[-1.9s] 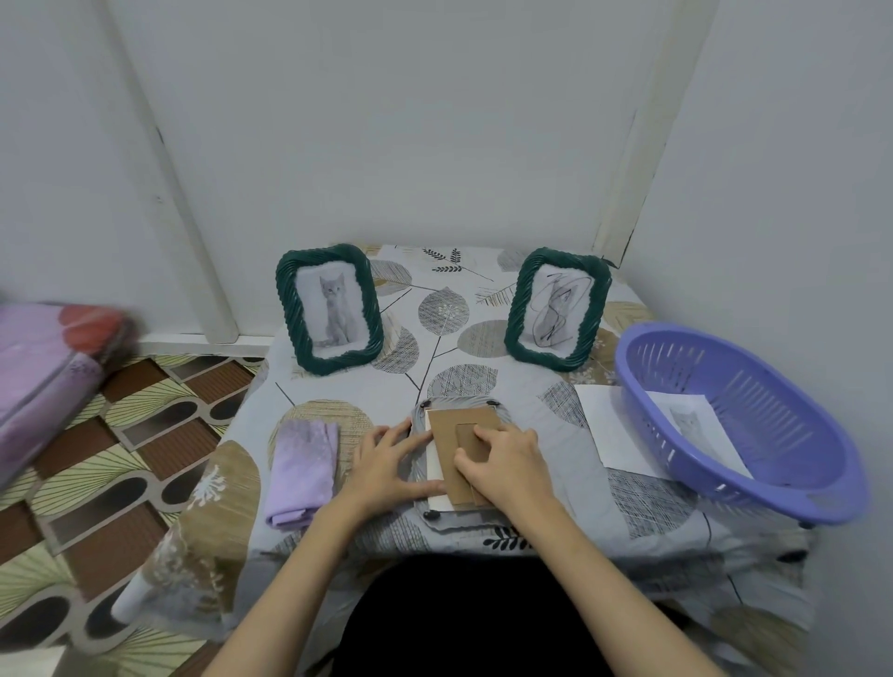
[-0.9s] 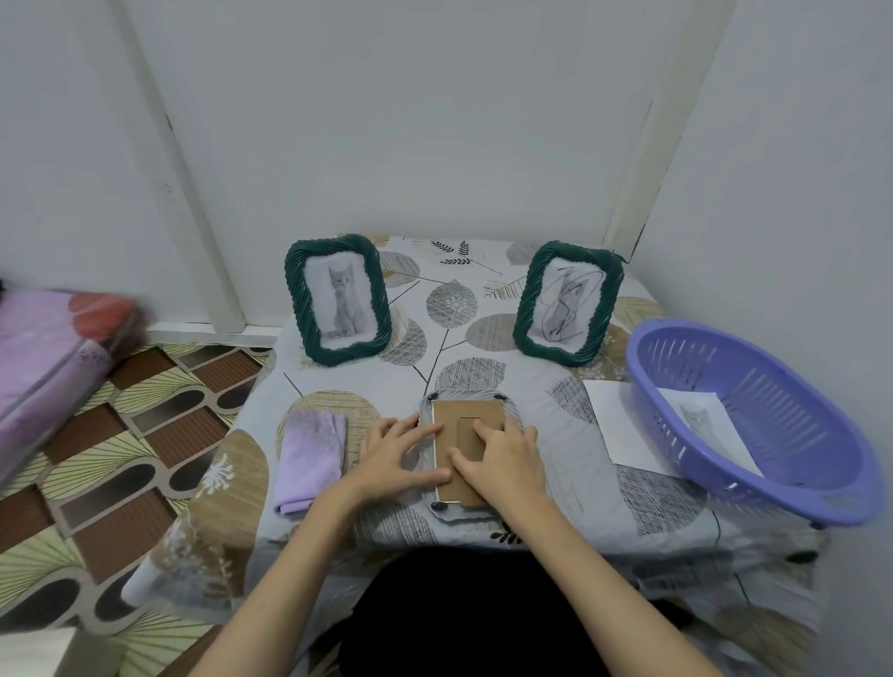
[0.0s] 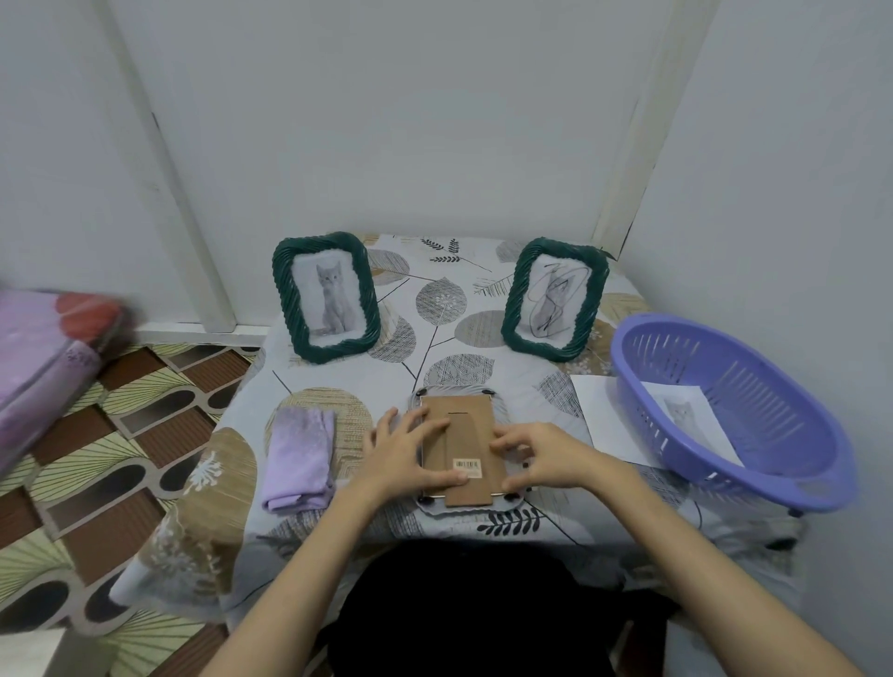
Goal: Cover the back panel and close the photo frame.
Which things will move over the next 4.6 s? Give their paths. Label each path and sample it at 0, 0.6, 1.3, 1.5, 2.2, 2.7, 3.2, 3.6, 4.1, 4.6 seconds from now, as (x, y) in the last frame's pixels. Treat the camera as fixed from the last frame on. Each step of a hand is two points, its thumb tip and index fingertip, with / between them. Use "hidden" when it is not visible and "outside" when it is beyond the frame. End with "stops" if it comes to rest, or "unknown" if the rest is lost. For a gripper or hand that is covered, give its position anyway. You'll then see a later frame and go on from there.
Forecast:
left hand: (467, 477)/(452, 417) (469, 478)/(451, 418) (466, 479)/(450, 416) (465, 479)/(450, 416) (443, 506)/(438, 455) (428, 480)/(435, 451) (436, 486)/(435, 451) (456, 444)/(443, 411) (458, 443)/(442, 412) (448, 426)/(440, 411)
right hand: (504, 488)/(492, 442) (500, 492)/(491, 459) (505, 487)/(494, 462) (503, 472)/(491, 442) (479, 489)/(473, 448) (479, 488)/(473, 449) (478, 489)/(471, 449) (483, 469)/(480, 437) (480, 406)/(485, 386) (475, 427)/(481, 404)

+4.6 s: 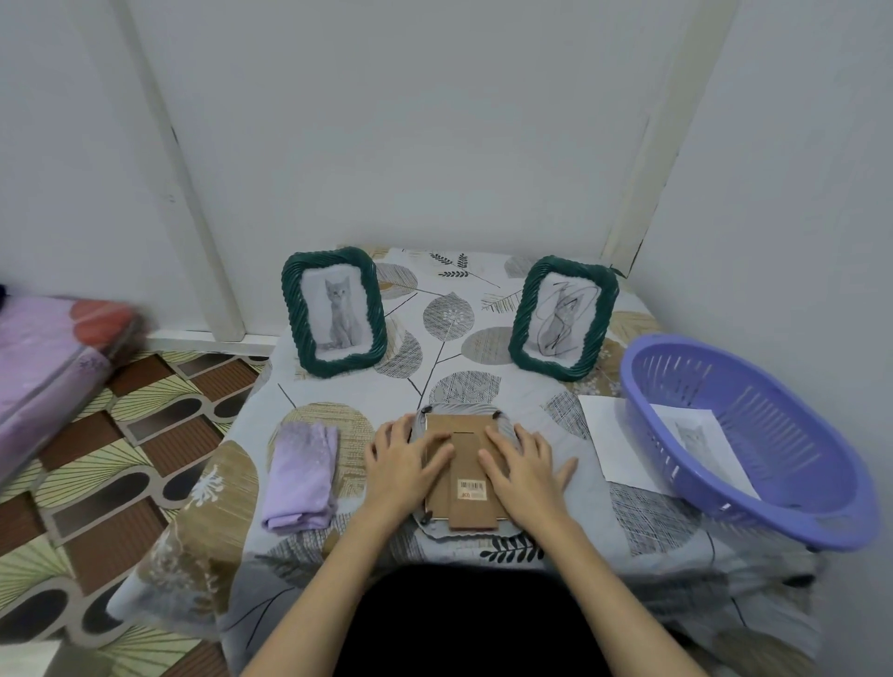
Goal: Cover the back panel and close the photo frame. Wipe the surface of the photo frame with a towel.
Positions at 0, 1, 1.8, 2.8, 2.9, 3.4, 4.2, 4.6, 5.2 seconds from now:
gray photo frame with flower print: (466, 470) (466, 470) (466, 470) (468, 435) (480, 429) (483, 443) (468, 465) stops
brown cardboard back panel: (466, 468) (466, 468) (466, 468) (476, 439) (494, 438) hidden hidden hidden hidden
folded lilac towel: (301, 476) (301, 476) (301, 476) (301, 476) (301, 476) (301, 476) (285, 495) (349, 474) (508, 423)
left hand: (453, 446)/(445, 429) (443, 422)/(436, 409) (445, 428)/(434, 410) (436, 396)/(429, 366) (445, 386)/(449, 362) (474, 464)/(444, 411) (337, 428)/(319, 407) (358, 443)/(366, 418) (435, 419)/(436, 392)
right hand: (480, 448)/(486, 423) (482, 448)/(487, 422) (472, 454)/(487, 424) (479, 429)/(491, 379) (471, 426)/(486, 369) (519, 447)/(526, 410) (511, 477)/(517, 439) (505, 479)/(514, 441) (514, 435)/(507, 415)

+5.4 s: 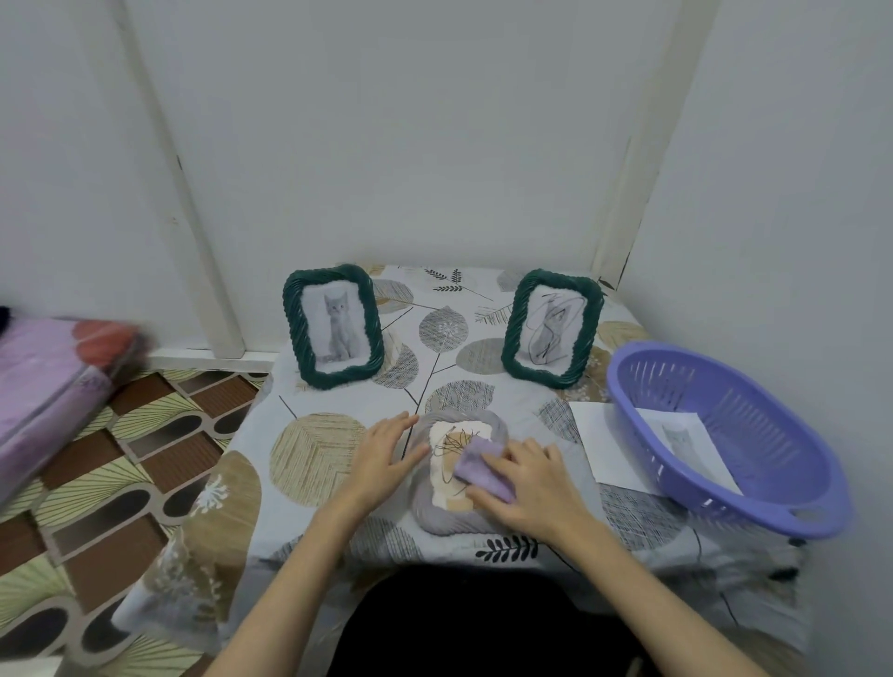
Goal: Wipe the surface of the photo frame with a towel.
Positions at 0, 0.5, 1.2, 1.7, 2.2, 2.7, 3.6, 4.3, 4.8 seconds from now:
folded lilac towel: (484, 466) (471, 448) (452, 456) (448, 458) (447, 459) (447, 454) (446, 459) (459, 490) (477, 493)
left hand: (443, 449)/(421, 413) (442, 524)/(424, 426) stops
right hand: (473, 487)/(482, 467) (471, 460)/(475, 443) (431, 456)/(436, 445) (436, 472)/(435, 452) (437, 480)/(433, 463) (428, 458)/(437, 436) (429, 466)/(430, 447) (440, 498)/(436, 477) (467, 501)/(461, 478)

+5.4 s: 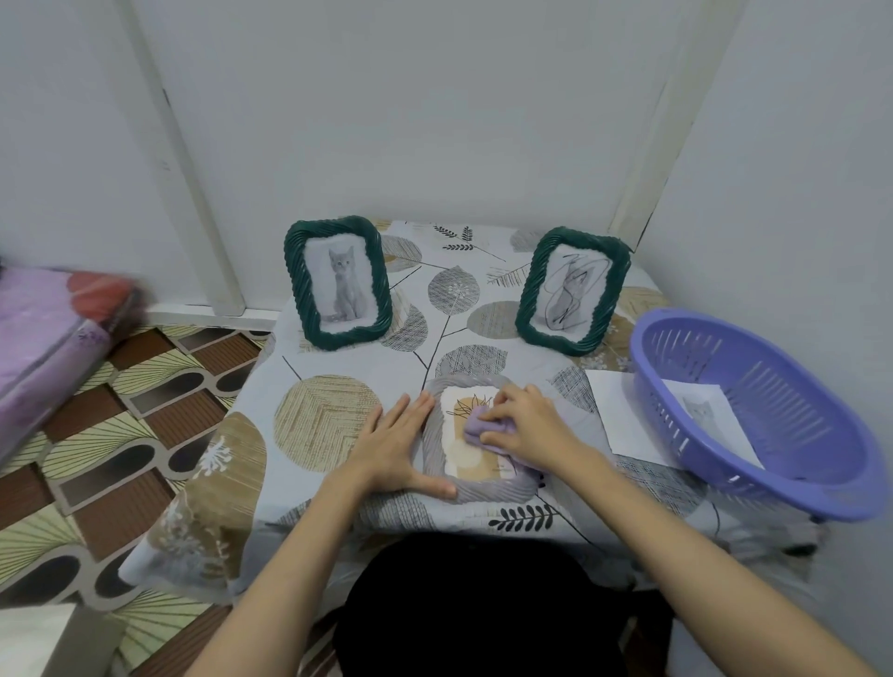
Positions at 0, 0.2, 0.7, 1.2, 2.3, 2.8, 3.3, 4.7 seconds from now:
folded lilac towel: (490, 430) (509, 452) (500, 436) (485, 404) (459, 415) (471, 448) (483, 453) (445, 415)
left hand: (459, 495)/(434, 392) (460, 498)/(435, 391) (460, 494)/(436, 391) (460, 495)/(435, 391) (458, 494)/(431, 390) (459, 493)/(433, 390) (458, 496)/(433, 391) (443, 420)/(444, 369)
right hand: (476, 434)/(474, 414) (498, 455)/(495, 433) (498, 441)/(512, 427) (468, 406)/(477, 398) (445, 416)/(443, 403) (464, 445)/(453, 438) (476, 455)/(464, 439) (461, 435)/(460, 395)

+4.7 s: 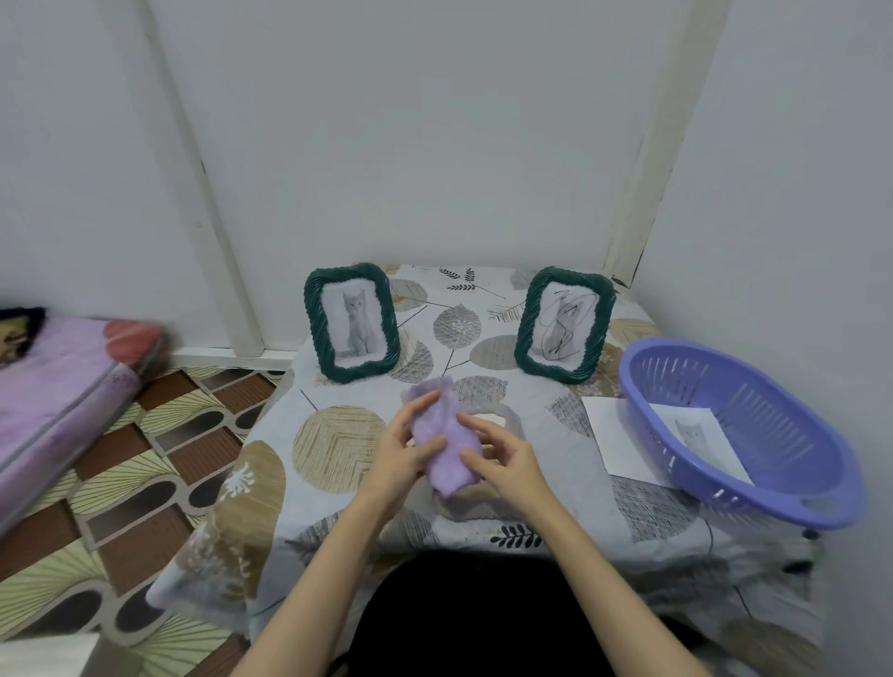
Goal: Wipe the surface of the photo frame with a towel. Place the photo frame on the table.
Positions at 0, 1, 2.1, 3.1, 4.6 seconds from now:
gray photo frame with flower print: (473, 458) (478, 463) (493, 415) (473, 356) (455, 315)
folded lilac towel: (445, 437) (352, 457) stops
left hand: (444, 442)/(444, 395) (458, 465)/(446, 437) (468, 420)/(460, 355) (469, 341)/(450, 277) (433, 282)/(433, 259)
right hand: (460, 456)/(459, 419) (516, 469)/(503, 450) (533, 402)/(523, 372) (497, 333)/(493, 287) (475, 290)/(476, 258)

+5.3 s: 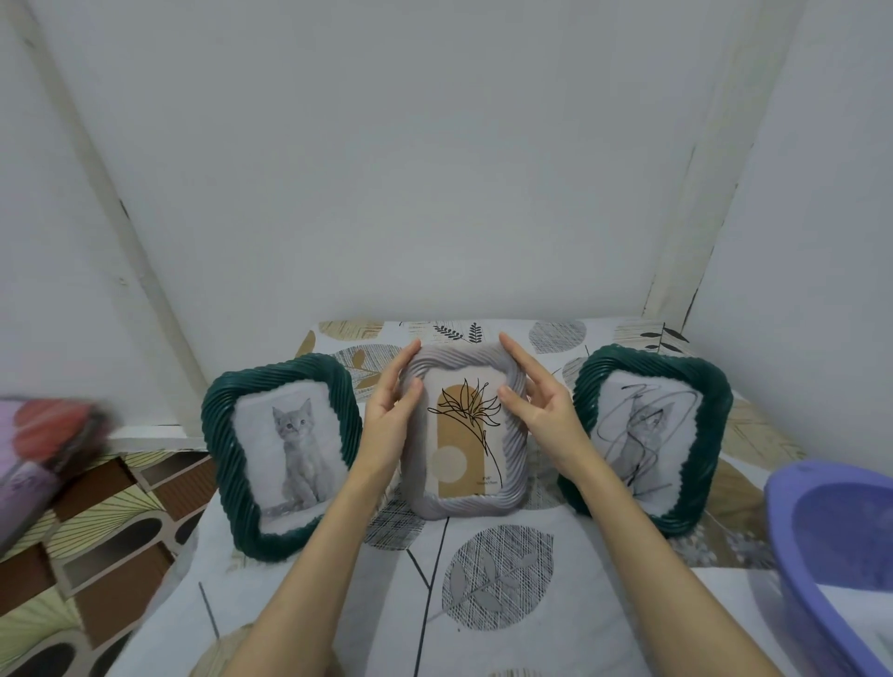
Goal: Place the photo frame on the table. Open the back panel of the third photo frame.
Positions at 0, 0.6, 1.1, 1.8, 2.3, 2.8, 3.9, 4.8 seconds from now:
green photo frame with scribbled cat picture: (646, 438) (641, 439) (629, 463) outside outside outside outside outside
left hand: (423, 381)/(423, 340) (601, 424)/(605, 368) (586, 463)/(587, 380) outside/(511, 594) outside/(542, 609) outside/(457, 664) outside/(469, 652) outside
right hand: (496, 393)/(501, 337) (667, 456)/(701, 392) (669, 499)/(720, 418) outside/(683, 568) outside/(748, 623) outside/(632, 624) outside/(576, 659) outside

